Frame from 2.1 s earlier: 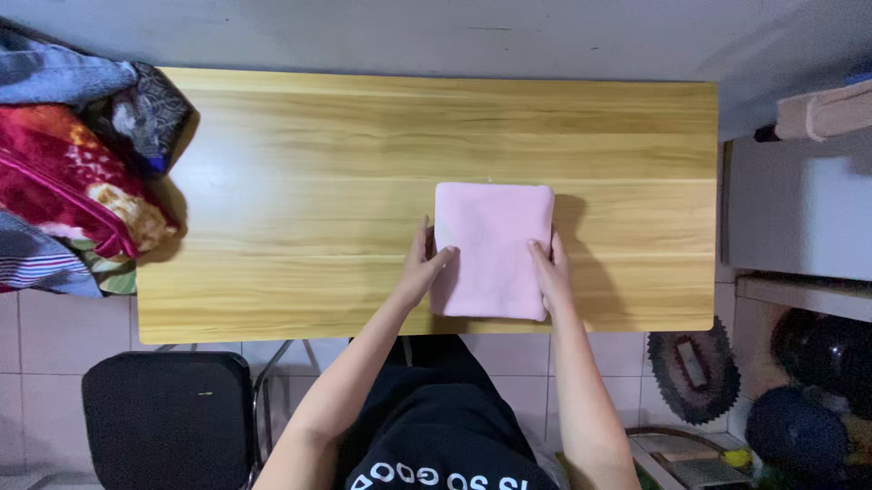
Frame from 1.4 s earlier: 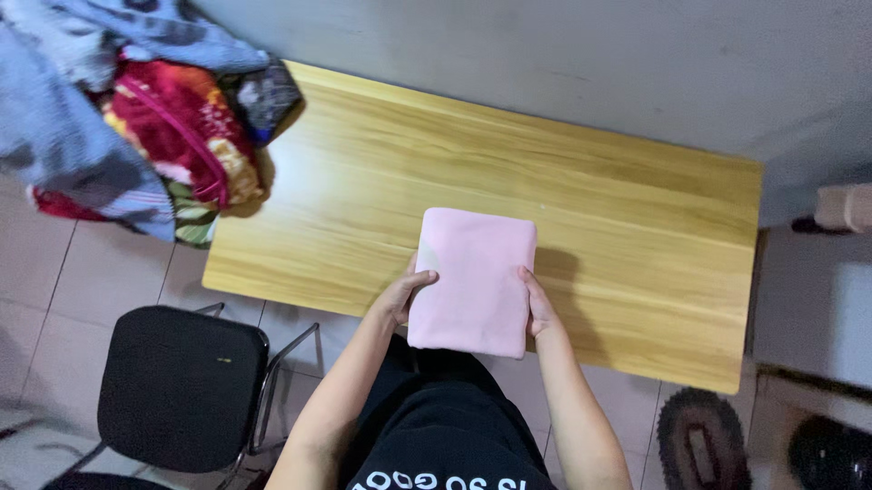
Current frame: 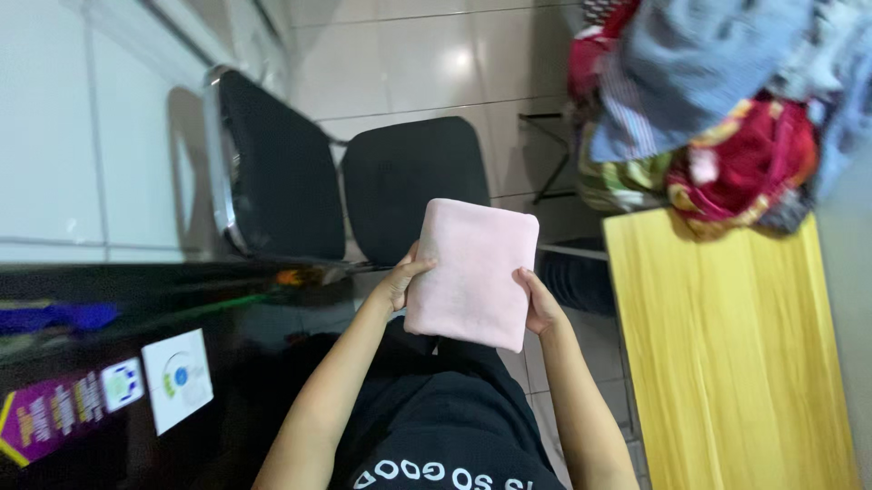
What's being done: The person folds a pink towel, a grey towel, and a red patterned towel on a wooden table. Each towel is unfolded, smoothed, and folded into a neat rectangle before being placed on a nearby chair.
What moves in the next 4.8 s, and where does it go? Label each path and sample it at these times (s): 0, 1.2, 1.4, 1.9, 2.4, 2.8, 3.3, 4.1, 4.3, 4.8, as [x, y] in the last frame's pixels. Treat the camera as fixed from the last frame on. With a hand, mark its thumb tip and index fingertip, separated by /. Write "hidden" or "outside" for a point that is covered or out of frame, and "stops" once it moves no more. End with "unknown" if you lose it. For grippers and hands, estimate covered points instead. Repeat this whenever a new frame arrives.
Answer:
folded pink towel: [473, 274] [421, 178] [416, 174] [407, 193] stops
left hand: [436, 262]/[431, 235] [376, 149]/[358, 135] [379, 154]/[364, 134] [383, 176]/[365, 149] [407, 190]/[388, 158] [464, 208]/[448, 167] [580, 222]/[579, 170] [825, 123]/[843, 54] [862, 74]/outside outside
right hand: [520, 269]/[504, 265] [422, 139]/[426, 138] [418, 133]/[430, 122] [425, 142]/[441, 125] [456, 169]/[472, 144] [506, 201]/[529, 171] [623, 227]/[664, 197] outside outside outside

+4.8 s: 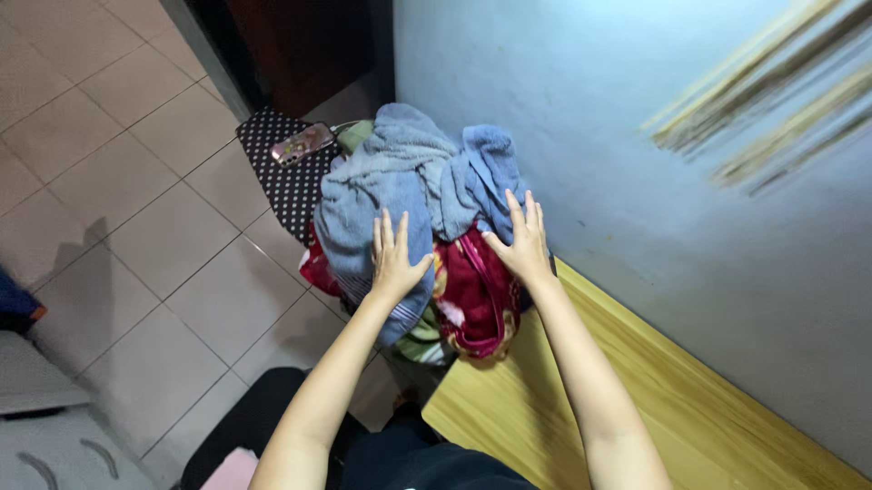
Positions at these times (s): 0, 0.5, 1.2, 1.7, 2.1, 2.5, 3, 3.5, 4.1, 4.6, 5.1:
grey-blue towel with striped band: [413, 195] [423, 192] [437, 186] [539, 237] [719, 355] [771, 426] [708, 435] [699, 426] [682, 427] [691, 435] [693, 418]
left hand: [431, 258]/[402, 210] [415, 229]/[370, 185] [366, 204]/[344, 185] [456, 240]/[457, 212] [652, 353]/[672, 318] [767, 421]/[790, 387] [727, 409]/[738, 405] [761, 422]/[767, 402] [773, 485]/[799, 446] [840, 465]/[844, 467] [737, 314]/[746, 321]
right hand: [485, 235]/[510, 190] [448, 206]/[489, 147] [513, 192]/[518, 172] [680, 300]/[666, 264] outside outside outside/[868, 486] [739, 476]/[748, 452] [822, 477]/[832, 463] [798, 478]/[818, 468] outside

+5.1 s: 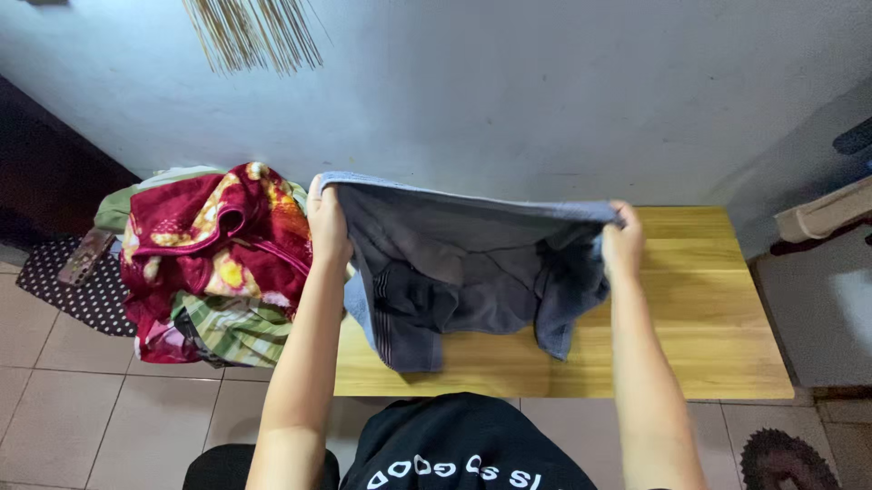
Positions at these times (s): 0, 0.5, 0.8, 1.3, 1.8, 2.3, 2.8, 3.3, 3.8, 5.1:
grey-blue towel with striped band: [466, 261] [476, 287] [470, 279] [454, 265] [462, 282] [447, 282] [475, 259] [467, 278] [476, 275] [465, 270]
left hand: [331, 175]/[340, 175] [494, 253]/[489, 230] [471, 220]/[464, 212] [380, 180]/[382, 179] [444, 216]/[438, 210] [425, 243]/[429, 234] [355, 222]/[350, 216] [455, 243]/[453, 234] [422, 260]/[419, 252] [441, 280]/[447, 281]
right hand: [607, 224]/[603, 204] [494, 231]/[493, 216] [506, 234]/[509, 216] [579, 250]/[574, 239] [540, 227]/[537, 207] [496, 240]/[493, 237] [629, 195]/[633, 189] [471, 261]/[467, 232] [510, 231]/[511, 219] [462, 279]/[457, 264]

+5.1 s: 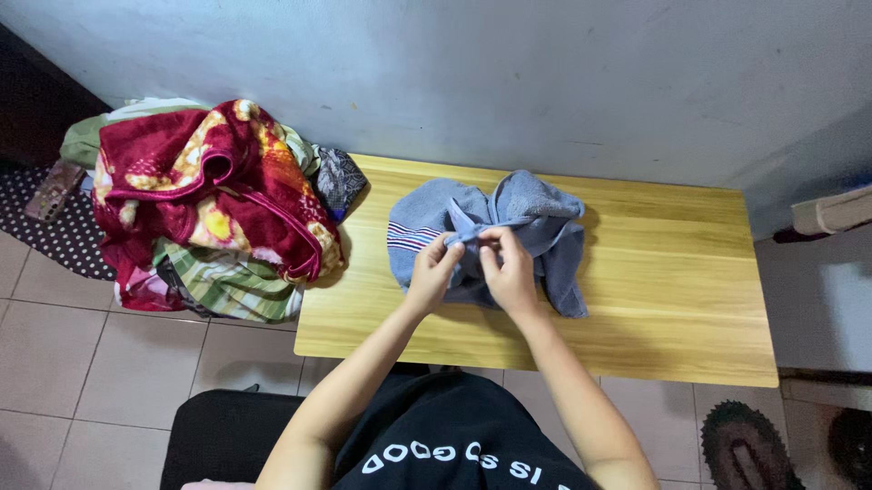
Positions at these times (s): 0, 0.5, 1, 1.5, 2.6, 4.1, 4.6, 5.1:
grey-blue towel with striped band: [488, 238] [476, 251] [432, 252] [437, 246] [492, 248] [573, 198] [612, 234] [537, 163]
left hand: [460, 246]/[466, 247] [357, 240]/[362, 231] [264, 208]/[270, 203] [270, 211]/[268, 202] [276, 126]/[272, 121] outside outside outside
right hand: [485, 249]/[481, 232] [530, 255]/[529, 245] [546, 241]/[543, 243] [537, 228]/[545, 225] [733, 230]/[718, 215] outside outside outside

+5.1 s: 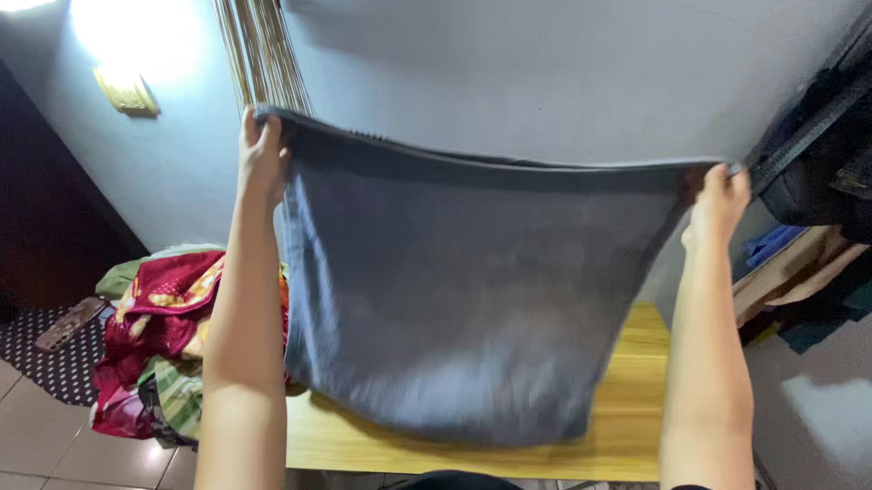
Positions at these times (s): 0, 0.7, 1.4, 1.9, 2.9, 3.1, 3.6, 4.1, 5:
grey-blue towel with striped band: [463, 289] [491, 304] [463, 379] [462, 375] [453, 355] [455, 355] [453, 366] [448, 392] [449, 347]
left hand: [276, 117]/[270, 108] [295, 269]/[294, 264] [284, 449]/[290, 445] [286, 399]/[290, 393] [336, 302]/[338, 303] [341, 299]/[343, 299] [357, 321]/[350, 315] [403, 397]/[395, 377] [511, 371]/[513, 337]
right hand: [723, 163]/[720, 163] [724, 298]/[726, 293] [697, 466]/[702, 473] [666, 414]/[664, 415] [585, 320]/[585, 325] [582, 320]/[580, 323] [558, 341]/[566, 333] [559, 410]/[580, 405] [525, 356]/[526, 352]

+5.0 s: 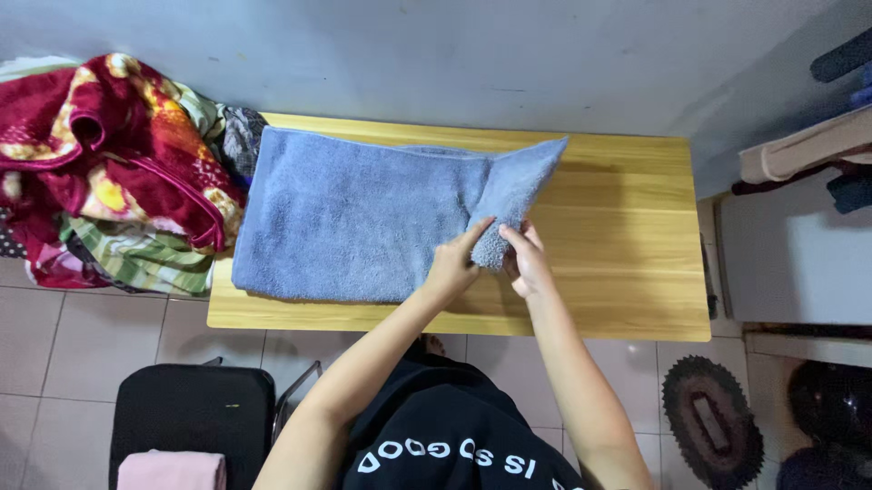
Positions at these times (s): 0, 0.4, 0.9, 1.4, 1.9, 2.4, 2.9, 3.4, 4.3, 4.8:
grey-blue towel with striped band: [395, 218] [374, 223] [369, 227] [395, 147] [453, 229] [431, 214] [485, 56] [454, 243] [445, 219] [441, 207]
left hand: [480, 261]/[489, 215] [453, 247]/[472, 222] [332, 221]/[346, 188] [113, 27]/outside unknown
right hand: [506, 229]/[509, 216] [492, 227]/[509, 192] [572, 184]/[570, 162] outside unknown

